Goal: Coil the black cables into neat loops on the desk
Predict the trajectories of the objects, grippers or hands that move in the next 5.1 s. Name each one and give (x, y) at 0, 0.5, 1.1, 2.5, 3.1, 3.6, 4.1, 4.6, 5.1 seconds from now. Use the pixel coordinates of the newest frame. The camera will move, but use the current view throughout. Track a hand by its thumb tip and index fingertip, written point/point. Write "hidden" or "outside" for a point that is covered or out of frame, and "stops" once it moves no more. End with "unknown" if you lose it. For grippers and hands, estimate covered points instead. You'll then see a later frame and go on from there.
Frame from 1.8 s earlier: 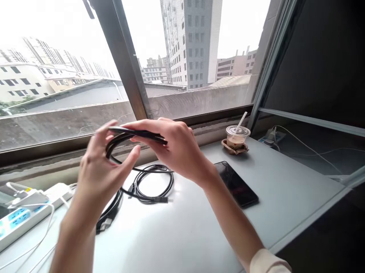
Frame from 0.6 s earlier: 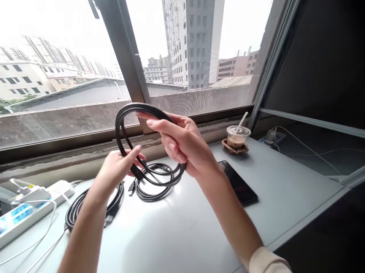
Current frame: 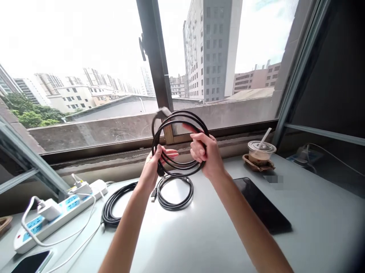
black coiled cable: (180, 143) (178, 152) (179, 167) (184, 159) (164, 172) (156, 175) (163, 174) (180, 179) (175, 189)
left hand: (165, 144)/(167, 152) (162, 143)/(162, 155) (159, 143)/(167, 161) (181, 148)/(169, 147) (151, 145)/(152, 156) (144, 141)/(143, 162) (151, 145)/(154, 159) (162, 185)/(165, 174) (161, 189)/(164, 180)
right hand: (190, 136)/(184, 135) (188, 132)/(193, 121) (186, 137)/(185, 134) (188, 133)/(190, 143) (183, 140)/(180, 128) (174, 153)/(172, 143) (175, 152)/(173, 140) (183, 161)/(183, 158) (184, 177)/(182, 173)

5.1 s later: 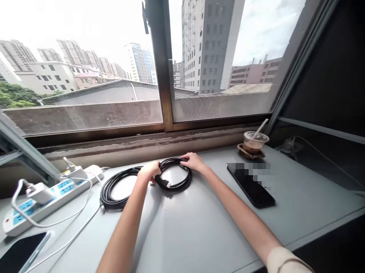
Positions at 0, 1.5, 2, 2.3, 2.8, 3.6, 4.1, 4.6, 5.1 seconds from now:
left hand: (160, 174)/(162, 166) (149, 174)/(153, 170) (156, 179)/(152, 174) (157, 180)/(155, 176) (163, 178)/(160, 174) (164, 179)/(164, 177) stops
right hand: (181, 163)/(180, 159) (198, 156)/(196, 157) (200, 160)/(201, 173) (196, 164)/(202, 177) (190, 164)/(192, 175) (190, 166)/(193, 175) (189, 167)/(194, 177) (188, 171)/(197, 176) (189, 170)/(198, 176)

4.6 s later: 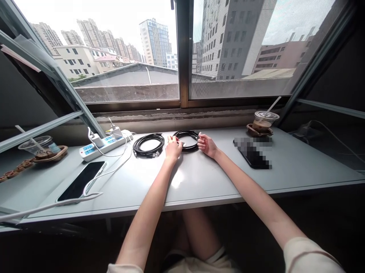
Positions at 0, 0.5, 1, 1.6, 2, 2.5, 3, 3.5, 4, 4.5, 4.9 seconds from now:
left hand: (179, 141)/(179, 141) (179, 142)/(179, 141) (179, 141)/(178, 140) (179, 141)/(179, 141) (168, 137)/(168, 132) (165, 140)/(163, 137) (162, 142)/(165, 137) (158, 136)/(159, 133) (164, 142)/(168, 140) stops
right hand: (198, 135)/(205, 140) (198, 135)/(205, 140) (199, 133)/(201, 139) (198, 134)/(198, 139) (197, 134)/(199, 139) (200, 133)/(201, 139) (198, 133)/(197, 138) stops

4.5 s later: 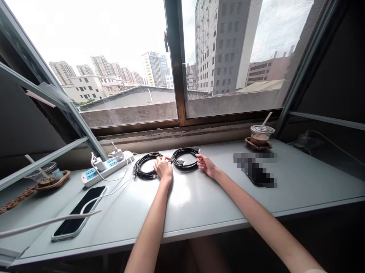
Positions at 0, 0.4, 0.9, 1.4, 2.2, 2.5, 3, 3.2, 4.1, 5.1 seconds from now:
black coiled cable: (148, 165) (148, 165) (148, 165) (148, 164) (149, 160) (151, 162) (148, 148) (141, 144) (155, 126) (184, 111)
left hand: (166, 163)/(170, 161) (166, 164)/(170, 162) (167, 163)/(170, 161) (165, 161)/(163, 157) (161, 157)/(160, 157) (164, 161)/(162, 159) (148, 151)/(146, 150) (130, 150)/(132, 149) (169, 106)/(165, 107) (168, 115)/(173, 126)
right hand: (196, 153)/(196, 158) (198, 152)/(197, 156) (203, 150)/(200, 155) (202, 149)/(200, 154) (185, 161)/(197, 165) (185, 166)/(196, 168) (185, 175)/(192, 180) (186, 175)/(192, 179) (173, 140)/(175, 136) (216, 92)/(201, 95)

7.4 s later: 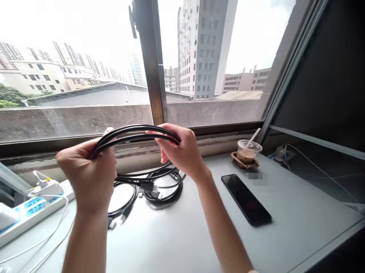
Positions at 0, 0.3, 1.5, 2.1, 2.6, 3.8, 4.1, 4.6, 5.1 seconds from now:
black coiled cable: (137, 154) (152, 157) (151, 154) (153, 159) (141, 158) (122, 149) (131, 149) (134, 150) (156, 162)
left hand: (118, 139)/(116, 160) (135, 140)/(138, 153) (139, 137)/(142, 142) (147, 142)/(147, 147) (146, 139)/(131, 159) (47, 115)/(76, 167) (78, 121)/(96, 163) (99, 123)/(105, 156) (146, 145)/(137, 156)
right hand: (154, 140)/(149, 139) (155, 141)/(154, 135) (161, 132)/(160, 112) (162, 135)/(156, 124) (152, 140)/(155, 130) (148, 139)/(160, 152) (156, 130)/(165, 163) (159, 138)/(156, 114) (170, 146)/(164, 134)

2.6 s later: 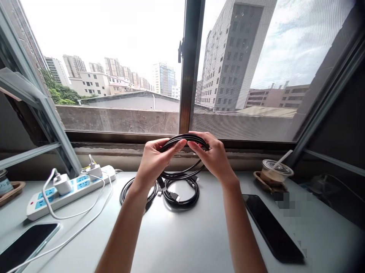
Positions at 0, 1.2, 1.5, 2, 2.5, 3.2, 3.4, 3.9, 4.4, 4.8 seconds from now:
black coiled cable: (182, 155) (182, 145) (186, 147) (179, 148) (184, 163) (182, 186) stops
left hand: (188, 142)/(172, 155) (138, 116)/(139, 154) (149, 122)/(148, 154) (156, 124)/(152, 150) (178, 147)/(168, 155) (174, 178)/(170, 175) (174, 173)/(168, 172) (161, 166)/(157, 171) unknown
right hand: (188, 143)/(189, 135) (197, 141)/(199, 153) (204, 135)/(202, 163) (194, 142)/(194, 122) (197, 152)/(191, 140) (192, 179)/(187, 170) (189, 175)/(189, 172) (199, 170)/(201, 174) (200, 176)/(203, 175) (200, 174)/(203, 173)

